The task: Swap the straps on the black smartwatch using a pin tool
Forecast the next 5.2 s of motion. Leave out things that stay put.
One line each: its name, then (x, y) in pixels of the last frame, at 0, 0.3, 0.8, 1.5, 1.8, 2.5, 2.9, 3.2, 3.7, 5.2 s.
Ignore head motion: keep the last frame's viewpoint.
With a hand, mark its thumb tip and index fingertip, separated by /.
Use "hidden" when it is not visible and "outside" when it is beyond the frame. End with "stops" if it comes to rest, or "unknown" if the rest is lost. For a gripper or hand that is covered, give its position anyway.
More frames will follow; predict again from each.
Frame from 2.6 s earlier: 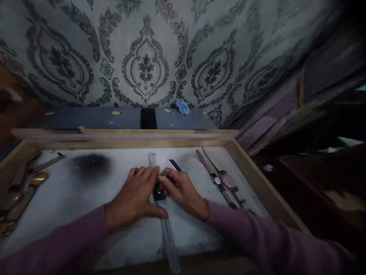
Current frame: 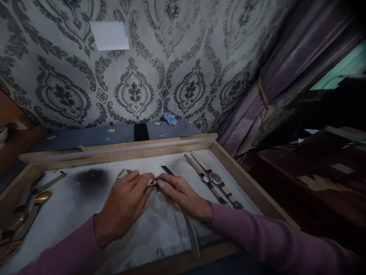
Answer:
black smartwatch with light gray straps: (156, 183) (163, 187) (168, 190) (157, 178) (159, 179) (167, 174) (180, 174) (197, 182) (212, 189) (205, 198)
thin metal pin tool: hidden hidden (174, 177) (167, 167) (167, 163) hidden hidden hidden hidden hidden
left hand: (151, 185)/(155, 180) (151, 189)/(157, 196) (146, 187)/(153, 202) (152, 177)/(148, 191) (155, 180)/(152, 194) (160, 177)/(156, 189) (169, 157)/(169, 159) (181, 164)/(187, 164) (206, 190)/(201, 159) (197, 198)/(217, 172)
right hand: (156, 182)/(152, 189) (163, 191)/(153, 186) (170, 190)/(164, 187) (168, 171)/(157, 178) (161, 176)/(159, 172) (177, 160)/(169, 167) (196, 179)/(192, 175) (218, 192)/(207, 184) (239, 211)/(219, 192) unknown

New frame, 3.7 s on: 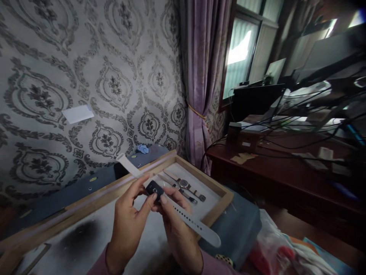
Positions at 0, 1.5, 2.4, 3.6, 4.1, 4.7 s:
black smartwatch with light gray straps: (154, 191) (149, 197) (144, 195) (143, 196) stops
thin metal pin tool: hidden (176, 213) (147, 201) (144, 202) (144, 203) hidden
left hand: (152, 193)/(148, 176) (147, 199)/(149, 180) (143, 200)/(146, 181) stops
right hand: (161, 195)/(161, 191) (169, 210)/(158, 200) (157, 212)/(144, 202) (154, 211)/(141, 204) stops

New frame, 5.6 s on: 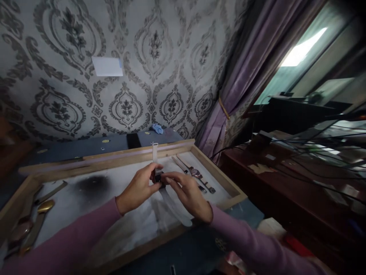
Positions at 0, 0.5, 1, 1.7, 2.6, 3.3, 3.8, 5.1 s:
black smartwatch with light gray straps: (158, 177) (154, 185) stops
left hand: (161, 181)/(164, 170) (156, 190)/(161, 180) (157, 191)/(159, 179) (157, 192)/(158, 182) (157, 192)/(157, 183) stops
right hand: (167, 179)/(159, 178) (160, 184)/(156, 186) (160, 183)/(158, 185) (156, 182)/(157, 185) stops

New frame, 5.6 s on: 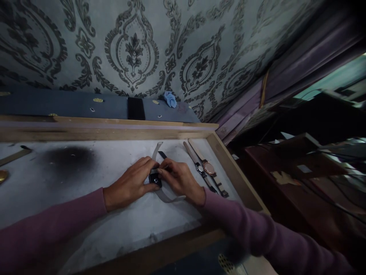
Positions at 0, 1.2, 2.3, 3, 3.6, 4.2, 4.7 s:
black smartwatch with light gray straps: (154, 179) (154, 179) (156, 174) (164, 174) (173, 173) (170, 177) (179, 180)
left hand: (158, 184)/(158, 175) (159, 184)/(158, 175) (153, 164)/(154, 165) (164, 174)/(164, 182) (168, 173)/(169, 174) (168, 170)/(169, 176) (181, 158)/(154, 183)
right hand: (159, 170)/(161, 174) (157, 171)/(160, 175) (155, 177)/(149, 179) (158, 176)/(162, 185) (166, 175)/(163, 179) (162, 187)/(164, 190) (171, 204)/(168, 186)

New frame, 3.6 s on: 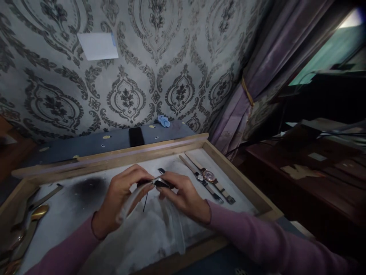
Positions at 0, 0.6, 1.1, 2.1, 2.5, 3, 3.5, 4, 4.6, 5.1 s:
black smartwatch with light gray straps: (161, 183) (158, 187) (159, 186) (150, 212) (152, 210) (151, 207) (153, 204) (153, 205) (154, 205) (149, 196)
thin metal pin tool: hidden hidden hidden (164, 196) (162, 188) (154, 184) (154, 180) (166, 180) (154, 187) (159, 183)
left hand: (154, 183)/(156, 184) (153, 181)/(156, 186) (154, 170)/(142, 191) (146, 219)/(148, 218) (157, 225)/(160, 208) (151, 220)/(155, 200) (154, 224)/(159, 198) (153, 223)/(157, 202) (154, 225)/(156, 209) (158, 205)/(151, 195)
right hand: (157, 186)/(156, 190) (152, 196)/(157, 199) (152, 204)/(155, 194) (162, 205)/(171, 210) (156, 199)/(165, 198) (154, 190)/(154, 190) (152, 185)/(150, 183) (165, 176)/(160, 181) (151, 185)/(153, 198) (155, 168)/(150, 182)

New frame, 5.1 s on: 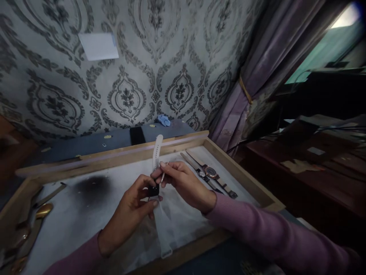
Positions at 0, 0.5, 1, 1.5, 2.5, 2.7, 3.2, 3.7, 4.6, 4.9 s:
black smartwatch with light gray straps: (153, 191) (147, 182) (146, 184) (149, 173) (145, 175) (144, 175) (144, 175) (144, 174) (155, 194) (156, 197)
thin metal pin tool: (163, 177) (161, 172) (161, 172) (168, 154) (147, 176) (147, 179) (146, 173) (148, 173) (159, 175) (158, 179)
left hand: (162, 199)/(155, 190) (157, 196)/(152, 168) (155, 198)/(147, 167) (158, 192)/(152, 150) (156, 188)/(139, 145) (160, 191)/(139, 145) (156, 187)/(139, 145) (154, 188)/(139, 146) (165, 207)/(159, 175) (166, 209)/(162, 180)
right hand: (158, 163)/(154, 177) (158, 156)/(147, 171) (164, 154)/(146, 166) (170, 131)/(145, 145) (161, 185)/(146, 182) (158, 191)/(143, 186) (159, 186)/(143, 181) (161, 186)/(144, 180) (156, 179)/(159, 187) (157, 182)/(159, 191)

